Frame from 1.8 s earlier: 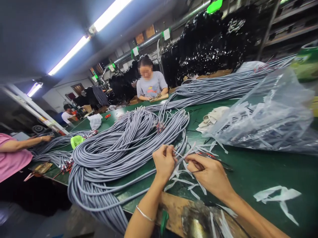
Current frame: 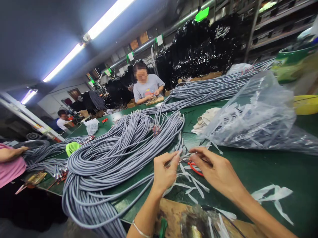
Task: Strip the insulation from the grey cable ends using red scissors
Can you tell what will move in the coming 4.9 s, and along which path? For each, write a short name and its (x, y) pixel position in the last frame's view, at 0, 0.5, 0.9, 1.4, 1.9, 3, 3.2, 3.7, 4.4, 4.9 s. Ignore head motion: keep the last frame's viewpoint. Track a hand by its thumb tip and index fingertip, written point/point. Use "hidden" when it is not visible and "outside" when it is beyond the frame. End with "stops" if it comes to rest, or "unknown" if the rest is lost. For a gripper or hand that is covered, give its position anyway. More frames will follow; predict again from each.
grey cable with stripped end: (174, 157) (178, 158) (177, 159) (177, 159) (177, 160) (182, 162) (181, 162) (173, 157) (176, 158) (178, 157)
thin dark pick tool: (201, 157) (201, 168) (201, 170) (202, 168) (204, 168) (203, 157) (203, 155) (196, 165) (216, 149) (197, 163)
left hand: (179, 155)/(183, 153) (182, 156)/(187, 156) (182, 156)/(189, 156) (180, 155)/(186, 156) (181, 157)/(186, 155) (189, 166)/(192, 170) (185, 161)/(190, 163) (177, 152)/(182, 164) (181, 155)/(182, 162) (184, 159)/(184, 157)
right hand: (189, 153)/(189, 158) (188, 159)/(189, 170) (186, 160)/(189, 173) (187, 158)/(188, 166) (187, 160)/(189, 169) (195, 157)/(191, 162) (190, 158)/(190, 163) (191, 159)/(191, 165) (199, 150)/(200, 155) (186, 157)/(187, 166)

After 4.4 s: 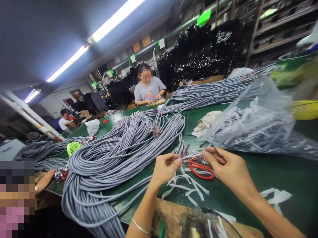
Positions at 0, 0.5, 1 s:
grey cable with stripped end: (177, 159) (179, 159) (211, 189)
thin dark pick tool: (217, 151) (198, 165) hidden
left hand: (182, 156)/(183, 164) (184, 161)/(185, 159) (197, 180)/(207, 182)
right hand: (200, 153)/(201, 157) (187, 159)/(188, 168) unknown

